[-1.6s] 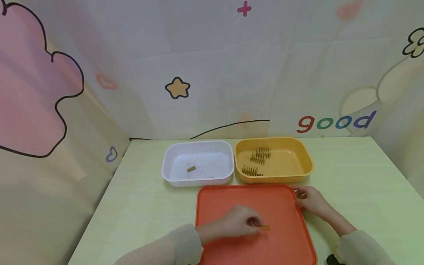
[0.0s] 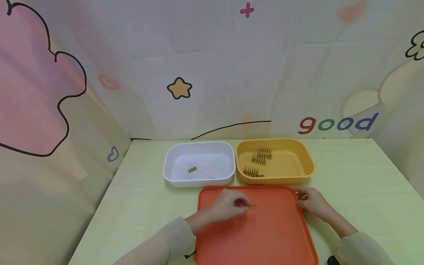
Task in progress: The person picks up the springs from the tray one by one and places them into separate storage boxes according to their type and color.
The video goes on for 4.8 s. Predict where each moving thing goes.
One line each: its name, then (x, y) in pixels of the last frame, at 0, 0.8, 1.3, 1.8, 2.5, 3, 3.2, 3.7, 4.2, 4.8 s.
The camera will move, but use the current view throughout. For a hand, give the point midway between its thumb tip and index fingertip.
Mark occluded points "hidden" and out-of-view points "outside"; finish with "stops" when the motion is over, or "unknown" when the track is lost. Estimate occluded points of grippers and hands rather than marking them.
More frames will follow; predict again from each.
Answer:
small gold spring: (252, 206) (246, 197) (241, 189) (235, 185) (229, 179) (225, 172) (224, 171) (221, 168) (218, 168) (215, 165)
left hand: (248, 203) (243, 194) (238, 188) (233, 183) (228, 177) (224, 172) (223, 170) (221, 168) (218, 168) (215, 165)

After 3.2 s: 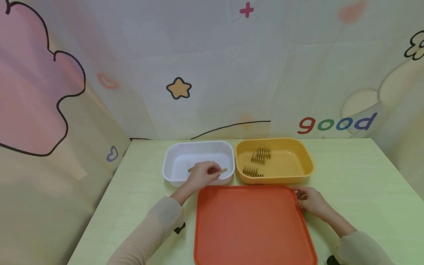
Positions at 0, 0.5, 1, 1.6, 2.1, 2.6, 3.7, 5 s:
small gold spring: (223, 171) (221, 168) (218, 168) (214, 165) (212, 165) (210, 166) (206, 167) (204, 174)
left hand: (222, 170) (220, 168) (217, 167) (215, 165) (212, 164) (210, 165) (207, 166) (204, 163)

